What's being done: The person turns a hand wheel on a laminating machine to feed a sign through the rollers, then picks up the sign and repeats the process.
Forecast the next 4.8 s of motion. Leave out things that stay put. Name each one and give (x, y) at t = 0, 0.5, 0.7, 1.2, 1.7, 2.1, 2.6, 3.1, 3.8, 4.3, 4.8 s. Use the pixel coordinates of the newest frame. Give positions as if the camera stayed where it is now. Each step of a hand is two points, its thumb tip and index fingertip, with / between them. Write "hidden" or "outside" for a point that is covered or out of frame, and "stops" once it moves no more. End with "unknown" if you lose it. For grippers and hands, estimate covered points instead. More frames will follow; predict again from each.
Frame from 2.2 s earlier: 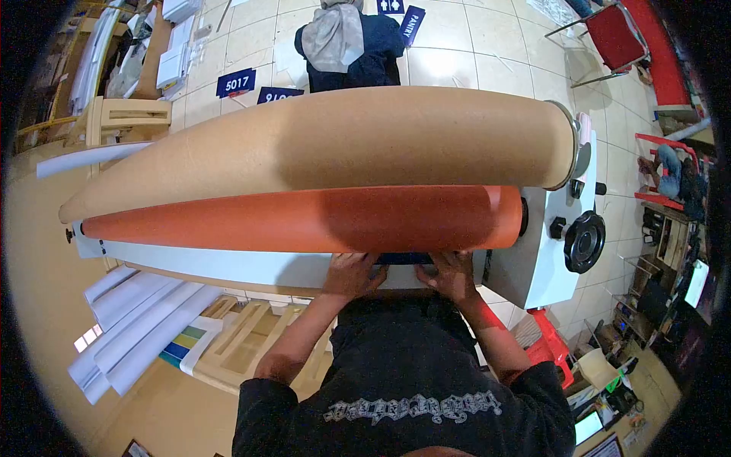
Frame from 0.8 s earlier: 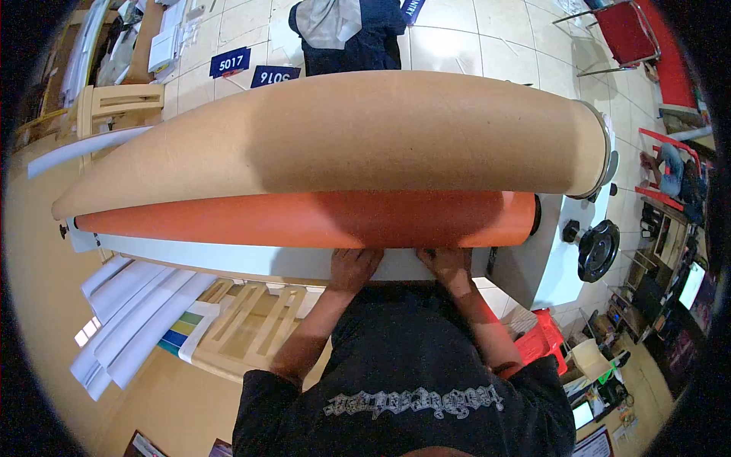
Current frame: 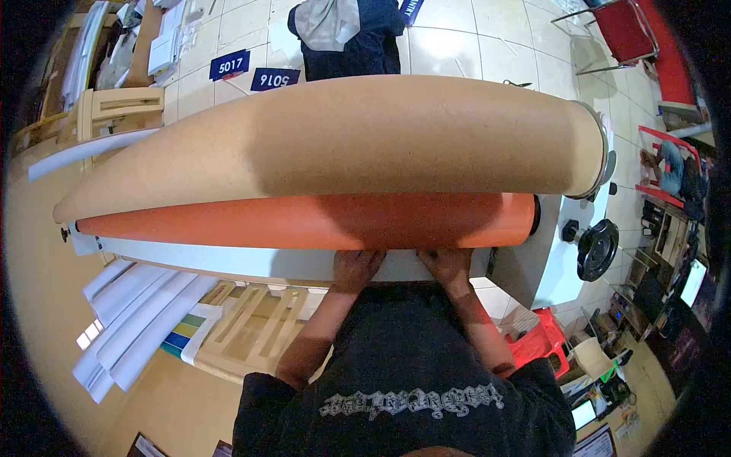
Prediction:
right hand: (415, 252)/(425, 224) (422, 250)/(431, 232) (421, 249)/(430, 227) (424, 247)/(431, 231) (421, 247)/(429, 229) (423, 245)/(432, 229) (428, 239)/(434, 234) (422, 246)/(432, 229) stops

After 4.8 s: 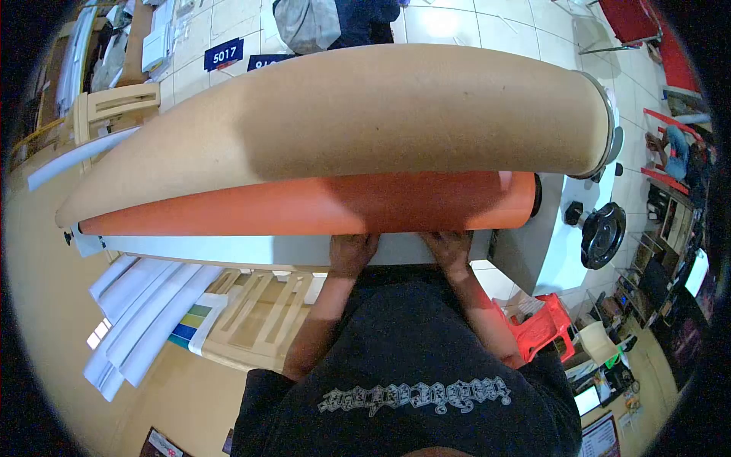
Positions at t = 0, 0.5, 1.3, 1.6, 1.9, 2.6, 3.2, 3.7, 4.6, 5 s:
dark blue sign: hidden hidden hidden hidden hidden (386, 133) (393, 219) stops
black hand wheel: (603, 235) (603, 235) (603, 235) (603, 235) (603, 235) (603, 235) (603, 235) (601, 237) (605, 247) (596, 209)
left hand: (375, 231)/(370, 213) (375, 229)/(371, 218) (376, 229)/(372, 219) (398, 246)/(384, 218) (411, 250)/(399, 218) (420, 255)/(412, 219) (423, 256)/(416, 217) stops
right hand: (420, 230)/(428, 213) (418, 230)/(425, 214) (417, 230)/(425, 221) (416, 230)/(424, 224) (421, 229)/(427, 217) (422, 226)/(429, 214) (431, 270)/(436, 249) (597, 288)/(586, 256) (573, 311)/(608, 257) (583, 251)/(619, 217)

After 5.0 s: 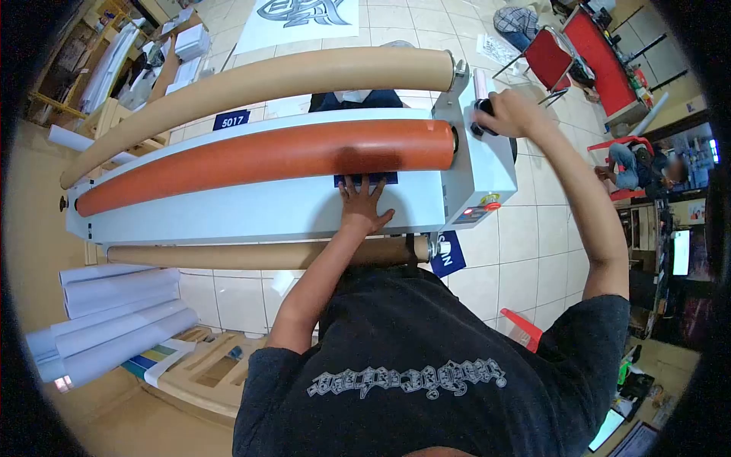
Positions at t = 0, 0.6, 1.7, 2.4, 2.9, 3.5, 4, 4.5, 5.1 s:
right hand: (477, 120)/(497, 106) (476, 122)/(490, 113) (481, 123)/(501, 106) (478, 100)/(501, 114) (496, 123)/(485, 93) (492, 148)/(470, 100) (478, 128)/(488, 106) (482, 129)/(477, 102) (477, 125)/(476, 100)

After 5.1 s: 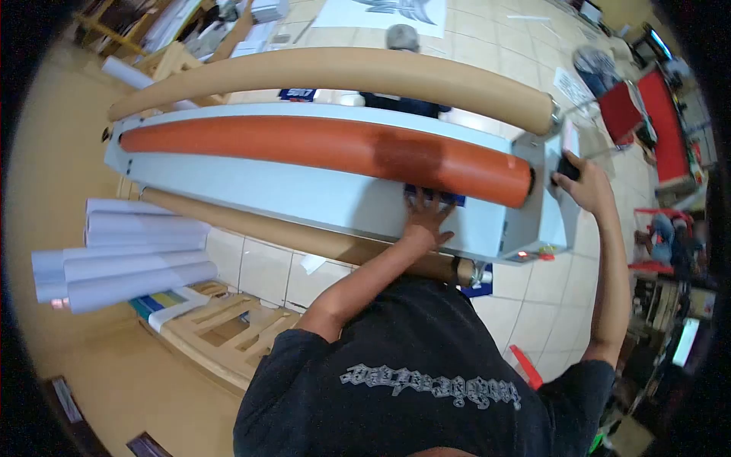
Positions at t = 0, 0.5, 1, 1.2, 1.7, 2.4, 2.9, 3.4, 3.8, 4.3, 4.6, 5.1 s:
black hand wheel: (568, 168) (561, 182) hidden hidden hidden hidden hidden hidden hidden (568, 175) stops
left hand: (452, 234)/(453, 203) (375, 244)/(375, 213) (149, 179)/(143, 175) (151, 167)/(145, 165) (149, 167)/(145, 163) (151, 167)/(147, 163) (150, 166)/(146, 162) (148, 165)/(143, 161) (157, 165)/(150, 161) (223, 189)/(223, 180) (353, 251)/(359, 234) (423, 227)/(427, 196)
right hand: (560, 181)/(564, 155) (558, 155)/(571, 173) (147, 123)/(146, 111) (108, 139)/(99, 145) (99, 136)/(107, 124) (104, 146)/(104, 139) (103, 147)/(108, 133) (106, 142)/(110, 135) (112, 190)/(108, 181) (353, 211)/(368, 186) (566, 202)/(577, 171) (556, 180)/(572, 156)

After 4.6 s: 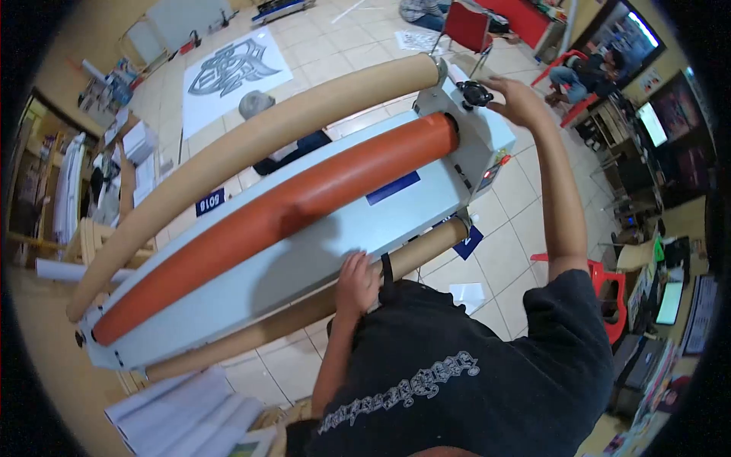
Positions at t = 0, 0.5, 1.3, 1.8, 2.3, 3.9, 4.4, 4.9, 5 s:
dark blue sign: (393, 187) (399, 183) (394, 197) (394, 181) hidden hidden hidden (408, 170) (408, 171)
left hand: (374, 271)/(368, 255) (405, 214)/(391, 190) (421, 203)/(402, 192) (417, 197)/(404, 185) unknown
right hand: (488, 110)/(479, 85) (469, 104)/(465, 81) (466, 99)/(454, 75) (463, 88)/(454, 60) (450, 174)/(424, 166) (482, 96)/(461, 77) (477, 98)/(462, 86) stops

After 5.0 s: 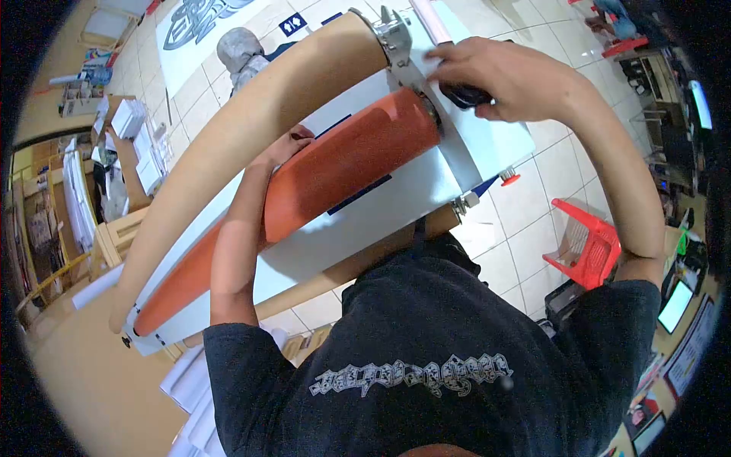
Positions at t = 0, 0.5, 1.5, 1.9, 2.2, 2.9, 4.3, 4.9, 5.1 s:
black hand wheel: (126, 342) (126, 342) (126, 342) (126, 342) (126, 342) (126, 342) (128, 350) (126, 357) (126, 357)
left hand: (309, 142)/(308, 140) (308, 141)/(307, 140) (309, 142)/(308, 140) (310, 141)/(308, 139) (306, 144)/(305, 144) (208, 340)/(204, 340) (176, 335)/(174, 337) (207, 315)/(204, 309) (283, 270)/(279, 258)
right hand: (469, 108)/(443, 74) (494, 104)/(444, 61) (465, 99)/(458, 56) (490, 100)/(439, 79) (488, 107)/(451, 66) (137, 353)/(119, 340) (135, 361)/(130, 357) (341, 256)/(341, 241) (391, 186)/(395, 172)

